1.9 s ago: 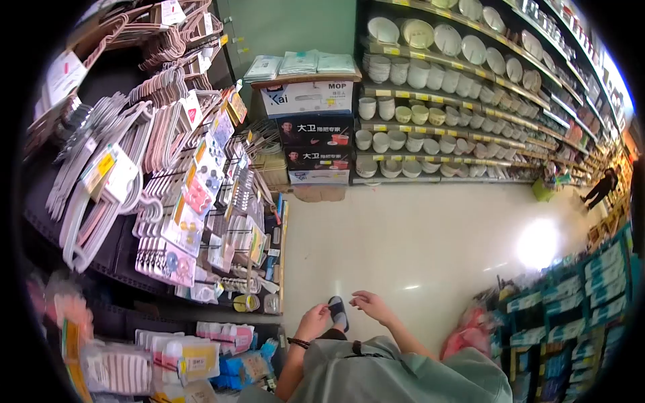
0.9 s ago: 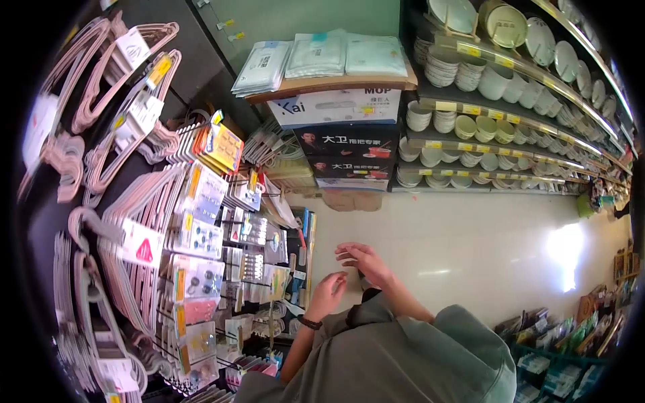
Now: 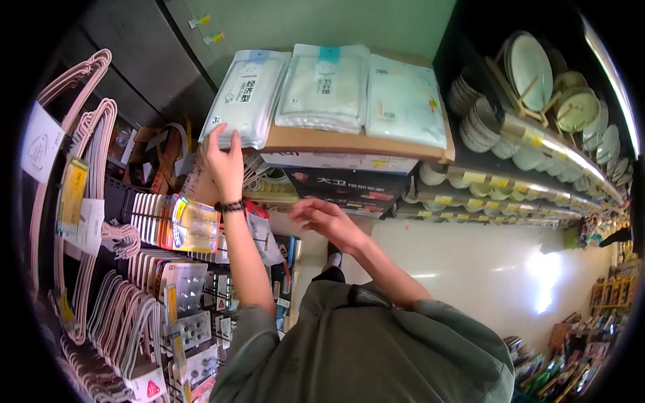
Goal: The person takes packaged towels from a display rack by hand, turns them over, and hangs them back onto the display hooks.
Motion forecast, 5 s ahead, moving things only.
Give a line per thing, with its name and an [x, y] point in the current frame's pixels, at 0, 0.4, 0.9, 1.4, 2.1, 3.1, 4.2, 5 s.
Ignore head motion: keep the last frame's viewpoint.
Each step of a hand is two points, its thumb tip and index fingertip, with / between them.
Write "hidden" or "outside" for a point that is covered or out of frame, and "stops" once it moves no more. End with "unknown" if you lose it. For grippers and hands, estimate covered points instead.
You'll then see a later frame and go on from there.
white towel pack with blue header: [245, 95] [249, 102] [226, 126] [306, 194] [450, 353] outside outside outside
left hand: [237, 134]/[225, 126] [239, 128]/[217, 123] [249, 173]/[231, 171] [337, 200]/[340, 170] [463, 374]/[477, 366] outside outside outside
right hand: [308, 210]/[295, 208] [263, 143]/[262, 136] [266, 171]/[265, 163] [376, 247]/[386, 235] [410, 386]/[413, 386] outside outside outside

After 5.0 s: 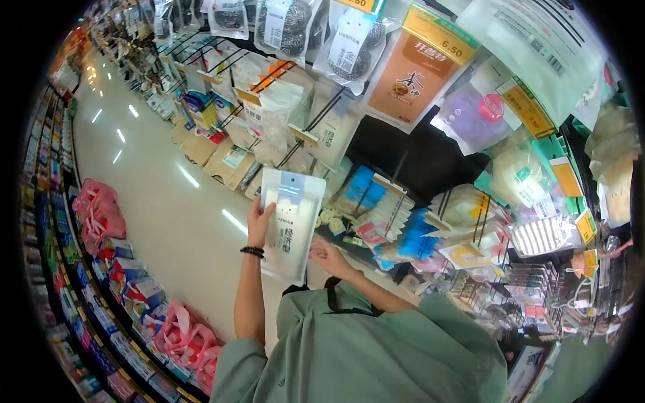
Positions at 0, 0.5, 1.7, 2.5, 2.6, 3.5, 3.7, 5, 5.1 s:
white towel pack with blue header: [288, 226] [299, 178] [302, 164] [306, 163] [306, 162] [325, 138] [326, 140] [324, 133] [324, 134]
left hand: [274, 204]/[269, 193] [287, 156]/[286, 147] [288, 147]/[285, 145] [291, 146]/[292, 139] [291, 146]/[291, 139] [310, 122]/[311, 120] [310, 122]/[311, 121] [302, 126]/[304, 125] [301, 127]/[302, 126]
right hand: [313, 258]/[310, 243] [316, 222]/[320, 201] [315, 206]/[315, 187] [320, 195]/[320, 183] [320, 193]/[320, 182] [346, 139]/[346, 138] [346, 143]/[345, 142] [358, 126]/[358, 122] [356, 128]/[356, 125]

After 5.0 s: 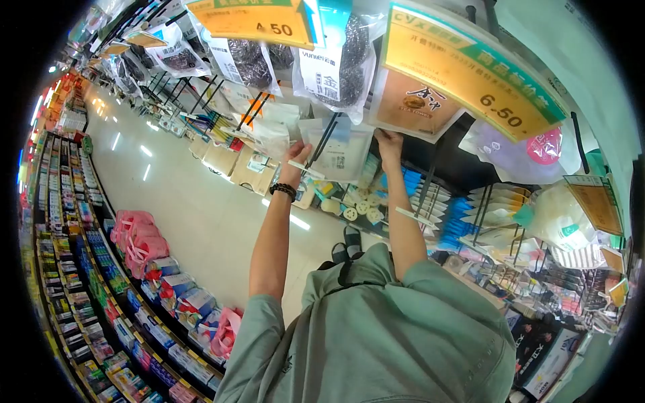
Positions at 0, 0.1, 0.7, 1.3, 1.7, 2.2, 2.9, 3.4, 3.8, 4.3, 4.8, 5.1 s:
white towel pack with blue header: hidden hidden hidden hidden hidden [586, 343] [586, 343] [586, 343] [586, 343] [586, 345] [588, 352] [578, 364]
left hand: [309, 146]/[312, 142] [308, 147]/[311, 143] [306, 145]/[305, 139] [358, 269]/[358, 269] [391, 289]/[393, 286] [444, 379]/[450, 377] outside/[510, 402] [536, 389]/[537, 389] [574, 364]/[574, 364] [587, 343]/[594, 337] [590, 355]/[592, 355] [580, 362]/[583, 362]
right hand: [374, 130]/[374, 124] [373, 133]/[372, 128] [375, 142]/[380, 131] [375, 286]/[375, 282] [409, 319]/[411, 312] [439, 368]/[443, 363] [484, 387]/[483, 384] [531, 375]/[533, 372] [567, 364]/[569, 359] [581, 354]/[583, 347] [580, 354]/[581, 349] [570, 355]/[573, 350]

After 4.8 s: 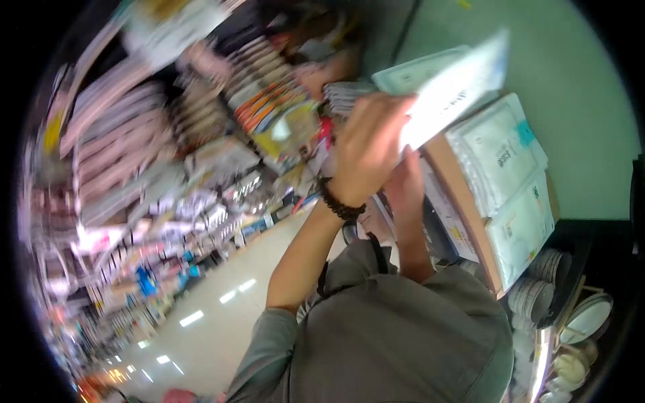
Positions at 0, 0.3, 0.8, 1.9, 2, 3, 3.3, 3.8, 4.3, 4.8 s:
white towel pack with blue header: [451, 93] [420, 184] [258, 297] [189, 386] [190, 387] [145, 368] [135, 355] [124, 340] [110, 337] [112, 334]
left hand: [406, 117]/[412, 99] [281, 261]/[272, 258] [232, 343]/[222, 336] [185, 381]/[185, 383] [183, 381]/[184, 383] [140, 383]/[141, 382] [125, 366]/[125, 364] [112, 344]/[112, 340] [103, 342]/[101, 338] [102, 340]/[100, 336]
right hand: [409, 148]/[398, 130] [336, 215]/[336, 191] [242, 327]/[235, 320] [176, 367]/[172, 365] [174, 369]/[171, 367] [153, 363]/[152, 359] [150, 354]/[151, 351] [137, 343]/[138, 342] [118, 337]/[120, 336] [120, 337]/[121, 336]

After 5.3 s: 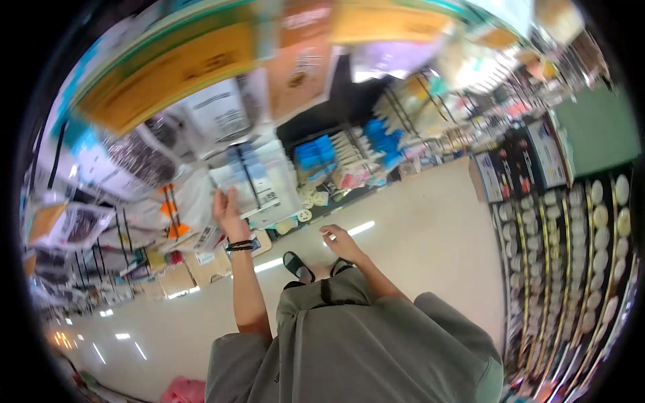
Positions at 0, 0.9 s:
white towel pack with blue header: [257, 186] [297, 186]
left hand: [232, 191]/[227, 184] [378, 226]/[375, 226]
right hand: [324, 237]/[321, 229] [419, 263]/[418, 257]

